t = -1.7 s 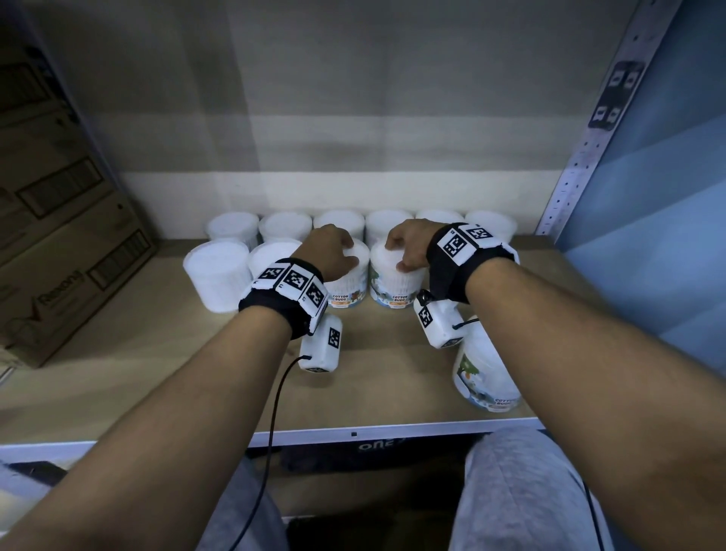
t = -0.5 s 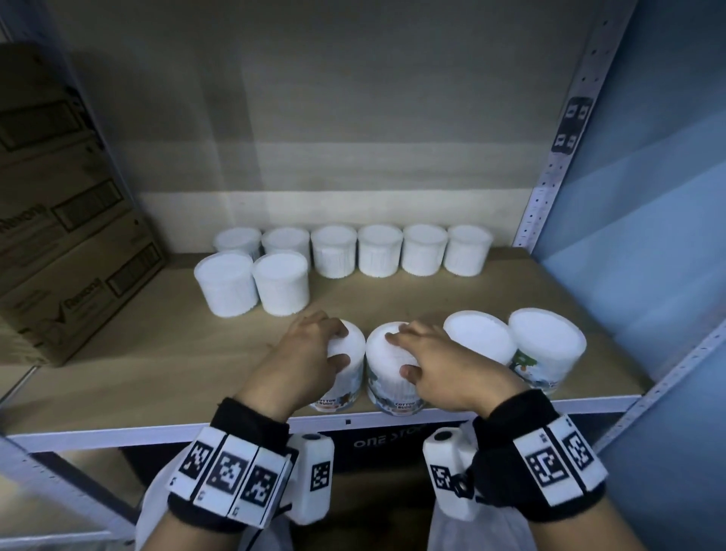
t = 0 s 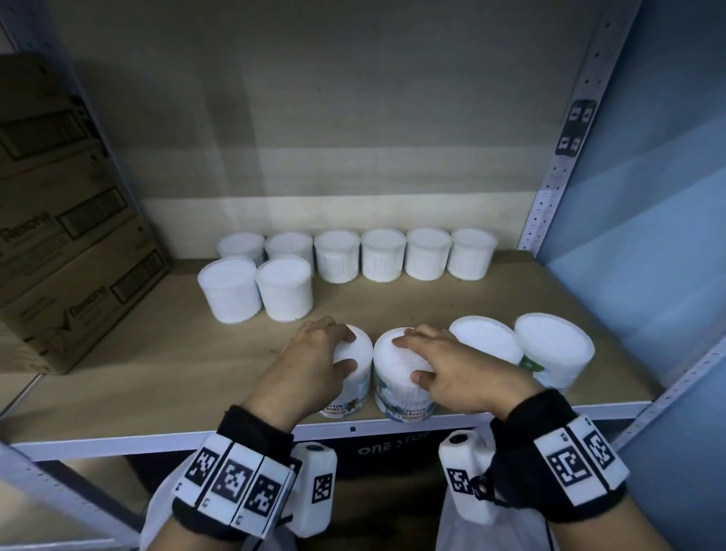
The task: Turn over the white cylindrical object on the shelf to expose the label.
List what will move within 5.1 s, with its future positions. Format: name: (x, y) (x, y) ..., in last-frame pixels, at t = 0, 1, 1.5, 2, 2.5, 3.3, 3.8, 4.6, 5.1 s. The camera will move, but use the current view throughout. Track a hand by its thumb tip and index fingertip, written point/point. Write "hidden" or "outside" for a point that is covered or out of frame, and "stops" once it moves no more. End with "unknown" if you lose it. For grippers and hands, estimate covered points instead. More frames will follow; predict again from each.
white cotton bud tub: (403, 376) (339, 371) stops
white cotton bud tub: (285, 287) (275, 288) (277, 288) (276, 289) (277, 288) (274, 294) (275, 295) stops
left hand: (356, 356)/(356, 330) (245, 289)/(252, 262) (242, 282)/(247, 263) stops
right hand: (406, 370)/(389, 335) (278, 282)/(278, 262) (274, 288)/(278, 271) (281, 287)/(279, 269) (272, 271)/(280, 249) (293, 271)/(271, 266) (277, 288)/(271, 262) (280, 290)/(279, 263) (265, 292)/(279, 265)

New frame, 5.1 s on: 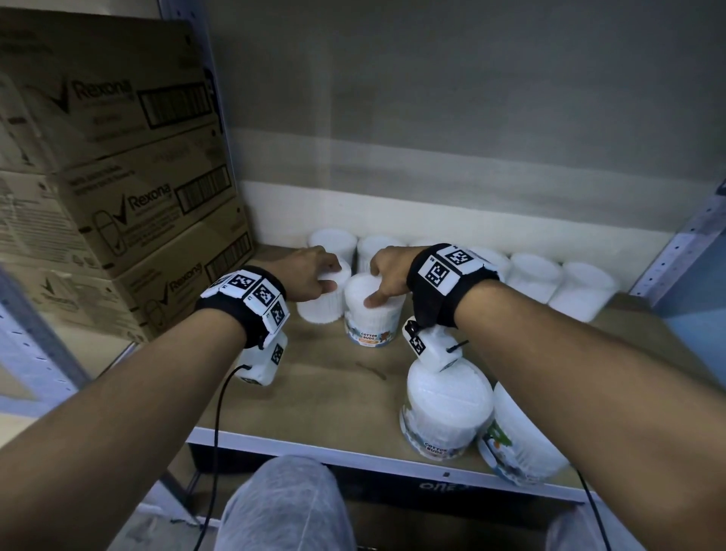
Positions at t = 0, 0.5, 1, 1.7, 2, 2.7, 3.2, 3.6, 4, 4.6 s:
white cotton bud tub: (323, 292) (323, 294) (322, 298) (321, 297) (321, 298) (320, 299) (321, 297) (316, 306) (293, 340) (285, 383)
white cotton bud tub: (372, 311) (373, 311) (372, 311) (371, 311) (371, 311) (370, 311) (370, 311) (367, 319) (351, 359) (360, 408)
left hand: (334, 284)/(336, 264) (324, 288)/(339, 270) (339, 280)/(330, 262) (335, 268)/(327, 254) (332, 280)/(329, 260) (330, 284)/(331, 261) (324, 281)/(333, 260) (321, 291)/(327, 270) (297, 328)/(308, 302) (296, 373)/(304, 341)
right hand: (363, 300)/(375, 271) (370, 302)/(384, 283) (366, 309)/(380, 280) (368, 306)/(381, 278) (366, 307)/(381, 277) (369, 312)/(377, 278) (367, 311)/(380, 276) (363, 316)/(379, 283) (338, 363)/(359, 316) (346, 400)/(367, 364)

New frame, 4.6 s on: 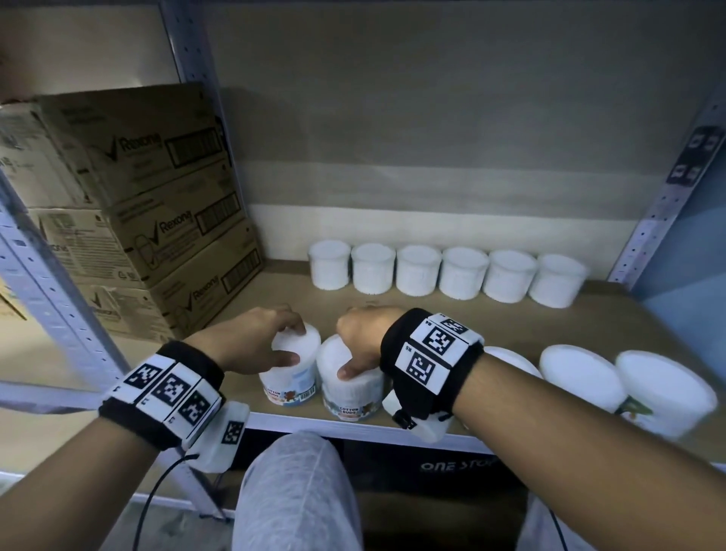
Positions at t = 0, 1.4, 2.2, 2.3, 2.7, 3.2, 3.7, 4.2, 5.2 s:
white cotton bud tub: (290, 366) (253, 348) stops
left hand: (298, 355)/(304, 330) (537, 265)/(530, 247) (530, 266)/(523, 252) stops
right hand: (338, 372)/(357, 345) (593, 273)/(596, 269) (553, 269)/(567, 255) (558, 271)/(568, 256) (576, 270)/(558, 261) (564, 272)/(557, 256) (549, 265)/(565, 252) (565, 267)/(557, 252) (552, 267)/(564, 254)

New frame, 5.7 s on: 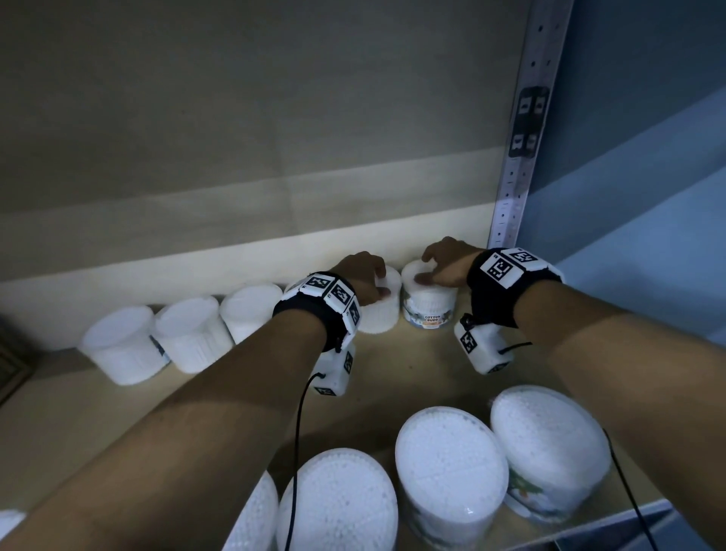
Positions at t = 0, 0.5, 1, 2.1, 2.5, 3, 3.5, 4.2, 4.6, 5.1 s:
white cotton bud tub: (379, 301) (380, 301) (375, 302) (380, 305) (379, 302) (379, 302) (389, 322) (424, 371) (423, 378) (406, 397)
white cotton bud tub: (429, 296) (428, 296) (428, 296) (428, 295) (428, 295) (428, 296) (438, 317) (477, 369) (482, 370) (477, 375)
left hand: (388, 291)/(380, 271) (387, 289)/(381, 270) (368, 295)/(386, 278) (394, 279)/(369, 263) (374, 283)/(384, 258) (385, 285)/(370, 263) (378, 328)/(375, 296) (413, 377)/(409, 346) (418, 375)/(399, 354) (277, 299)/(274, 278)
right hand: (414, 274)/(425, 253) (420, 285)/(420, 261) (419, 286)/(420, 263) (419, 286)/(421, 264) (420, 287)/(420, 265) (421, 287)/(423, 266) (427, 323)/(431, 286) (462, 381)/(460, 337) (459, 359)/(452, 330) (336, 292)/(341, 277)

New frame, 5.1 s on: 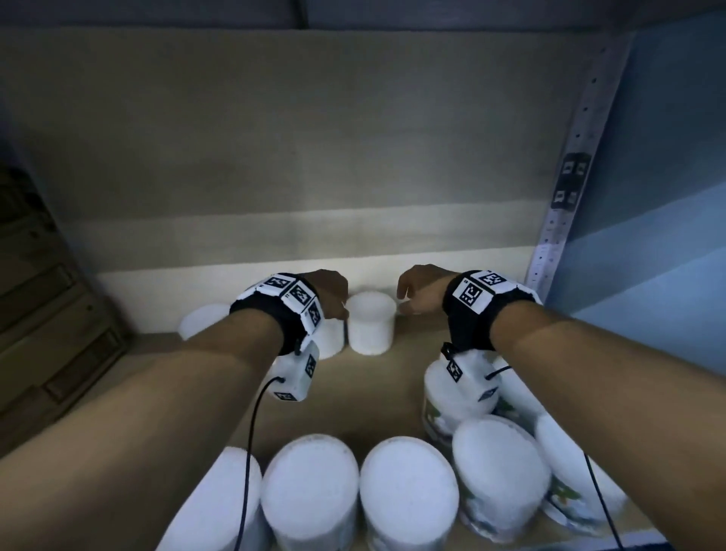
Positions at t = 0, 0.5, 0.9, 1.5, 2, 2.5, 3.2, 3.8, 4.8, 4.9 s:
left hand: (346, 309)/(341, 291) (329, 315)/(326, 295) (330, 315)/(326, 298) (330, 315)/(327, 297) (330, 315)/(328, 296) (330, 316)/(327, 297) (330, 315)/(331, 295) (315, 303)/(332, 287) (342, 298)/(322, 290) (340, 307)/(321, 291)
right hand: (398, 309)/(400, 296) (356, 319)/(371, 298) (370, 319)/(365, 298) (358, 316)/(370, 294) (352, 309)/(363, 292) (372, 315)/(354, 300) (375, 320)/(360, 296) stops

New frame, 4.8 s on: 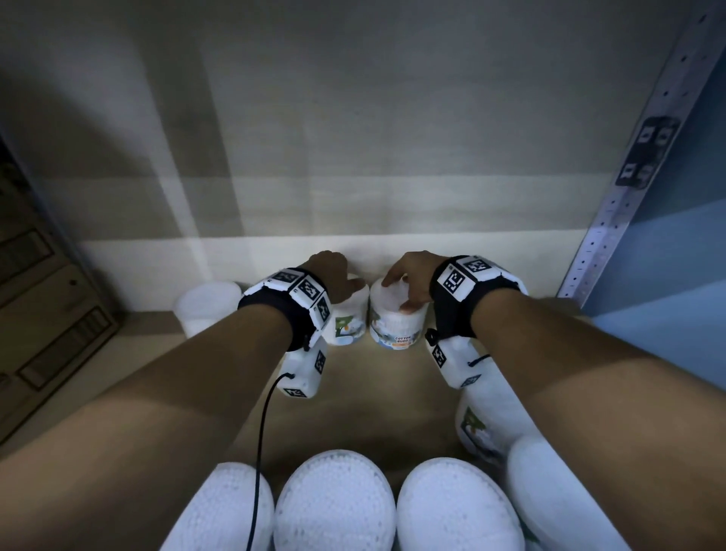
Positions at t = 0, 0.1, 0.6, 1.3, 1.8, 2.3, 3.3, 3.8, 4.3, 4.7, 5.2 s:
white cotton bud tub: (206, 307) (206, 307) (206, 307) (206, 307) (206, 307) (206, 307) (206, 307) (207, 322) stops
white cotton bud tub: (345, 314) (345, 312) (341, 311) (342, 311) (350, 332) (346, 373) (330, 413) stops
white cotton bud tub: (397, 315) (397, 314) (397, 314) (397, 315) (400, 338) (407, 394) (409, 426) stops
left hand: (364, 281)/(341, 270) (361, 291)/(338, 272) (342, 293)/(356, 273) (349, 296)/(352, 271) (352, 315)/(356, 285) (340, 379)/(351, 326) (319, 383)/(332, 350) (210, 301)/(221, 275) (219, 302)/(216, 276) stops
right hand: (403, 310)/(385, 282) (402, 310)/(386, 281) (405, 309)/(386, 282) (405, 310)/(389, 284) (393, 346)/(385, 307) (409, 409)/(390, 338) (395, 382)/(384, 363) (295, 301)/(301, 286) (253, 307)/(276, 280) (282, 306)/(259, 285) (260, 313)/(262, 285)

